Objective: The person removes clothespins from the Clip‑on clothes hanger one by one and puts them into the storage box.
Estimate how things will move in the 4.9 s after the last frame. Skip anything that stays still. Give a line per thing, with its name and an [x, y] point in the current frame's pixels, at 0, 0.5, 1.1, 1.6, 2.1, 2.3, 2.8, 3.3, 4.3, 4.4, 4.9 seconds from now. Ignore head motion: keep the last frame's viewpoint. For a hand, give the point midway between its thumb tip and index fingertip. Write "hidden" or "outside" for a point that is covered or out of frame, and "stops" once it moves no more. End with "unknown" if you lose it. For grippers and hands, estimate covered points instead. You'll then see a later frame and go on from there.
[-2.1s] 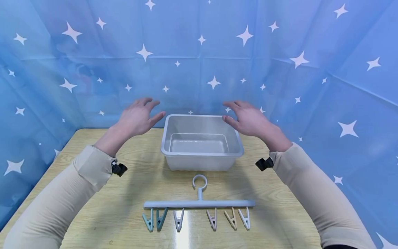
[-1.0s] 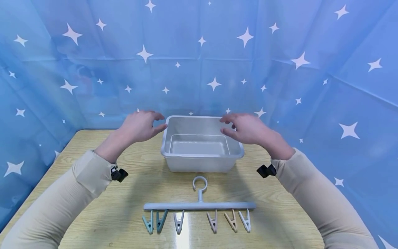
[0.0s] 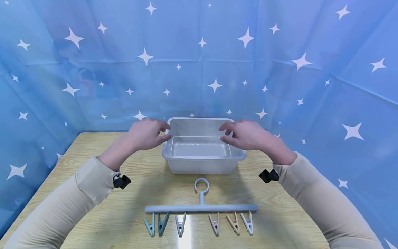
left hand: [175, 133] [178, 147] [178, 156] [178, 165] [179, 170] [179, 174] [179, 182] [178, 189] [180, 199] [181, 200] [182, 207]
right hand: [226, 136] [224, 143] [224, 154] [223, 163] [222, 171] [222, 174] [221, 183] [223, 192] [224, 200] [225, 200] [224, 208]

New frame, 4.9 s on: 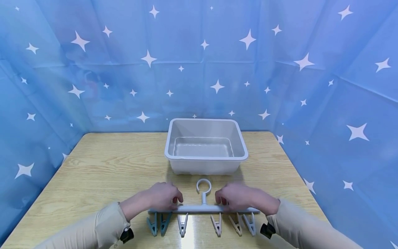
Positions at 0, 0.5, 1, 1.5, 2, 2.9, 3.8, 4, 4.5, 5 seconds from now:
pale blue clip hanger: [204, 208] [204, 208] [203, 208] [201, 209] [199, 205] [197, 195] [194, 185] [193, 183] [189, 178] [186, 173]
white clothespin: [251, 225] [251, 226] [250, 227] [250, 227] [248, 222] [248, 210] [250, 200] [249, 197] [246, 189] [244, 183]
peach clothespin: [237, 225] [237, 225] [236, 226] [235, 226] [234, 221] [235, 208] [234, 199] [232, 196] [228, 187] [225, 180]
left hand: [184, 207] [184, 210] [189, 205] [192, 208] [193, 209] [193, 197] [190, 187] [188, 185] [185, 179] [181, 175]
right hand: [227, 209] [227, 211] [226, 211] [225, 210] [224, 208] [221, 197] [219, 186] [220, 183] [223, 174] [226, 169]

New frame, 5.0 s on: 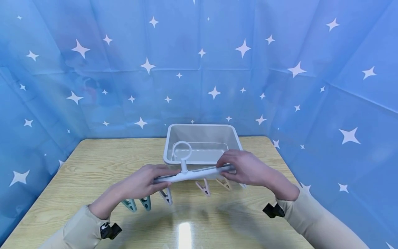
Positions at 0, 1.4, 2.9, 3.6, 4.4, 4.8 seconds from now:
pale blue clip hanger: [185, 176] [178, 163] [173, 155] [171, 153] stops
white clothespin: [243, 185] [235, 159] [230, 148] [225, 147] [231, 144] [231, 140]
peach clothespin: [224, 183] [216, 165] [211, 156] [209, 154] stops
left hand: [180, 178] [171, 169] [167, 161] [164, 160] stops
right hand: [224, 172] [239, 144] [236, 144] [228, 142] [233, 138] [233, 132]

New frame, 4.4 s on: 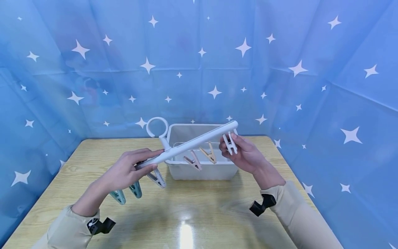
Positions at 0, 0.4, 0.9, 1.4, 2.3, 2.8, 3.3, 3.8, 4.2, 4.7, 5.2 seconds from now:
pale blue clip hanger: [170, 153] [169, 152] [167, 150] [165, 149] [162, 148] [162, 149] [163, 148] [163, 148] [163, 148] [163, 147] [162, 144]
white clothespin: [231, 145] [230, 140] [228, 131] [229, 133] [225, 133] [224, 134] [223, 138] [223, 140] [222, 142] [218, 150] [214, 160]
peach clothespin: [209, 154] [208, 152] [205, 148] [204, 147] [201, 145] [201, 145] [203, 146] [202, 145] [202, 145] [202, 143] [201, 139]
left hand: [164, 160] [163, 159] [161, 157] [160, 156] [157, 156] [156, 156] [158, 156] [158, 156] [158, 155] [158, 154] [159, 152]
right hand: [233, 138] [233, 132] [231, 129] [232, 129] [229, 130] [227, 133] [227, 136] [227, 141] [226, 143] [226, 142] [226, 138]

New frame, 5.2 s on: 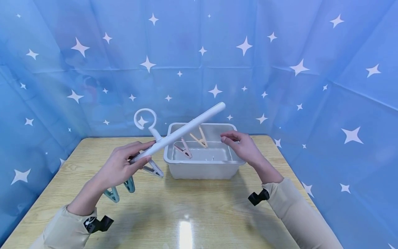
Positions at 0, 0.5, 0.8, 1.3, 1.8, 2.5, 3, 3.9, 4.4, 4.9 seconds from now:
peach clothespin: [200, 138] [200, 139] [200, 139] [200, 140] [202, 141] [202, 141] [204, 143] [203, 146] [205, 145] [207, 142]
right hand: [226, 138] [223, 136] [221, 136] [218, 136] [216, 136] [211, 136] [209, 136] [204, 140] [205, 140] [206, 136]

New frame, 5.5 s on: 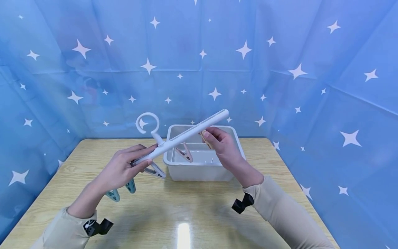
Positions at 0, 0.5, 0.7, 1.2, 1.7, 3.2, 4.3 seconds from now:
pale blue clip hanger: [163, 148] [164, 146] [165, 146] [162, 143] [159, 141] stops
peach clothespin: [206, 140] [205, 133] [207, 132] [207, 130] [208, 129] [211, 130] [207, 157]
right hand: [207, 134] [209, 133] [210, 133] [210, 128] [212, 126] [215, 127] [216, 128]

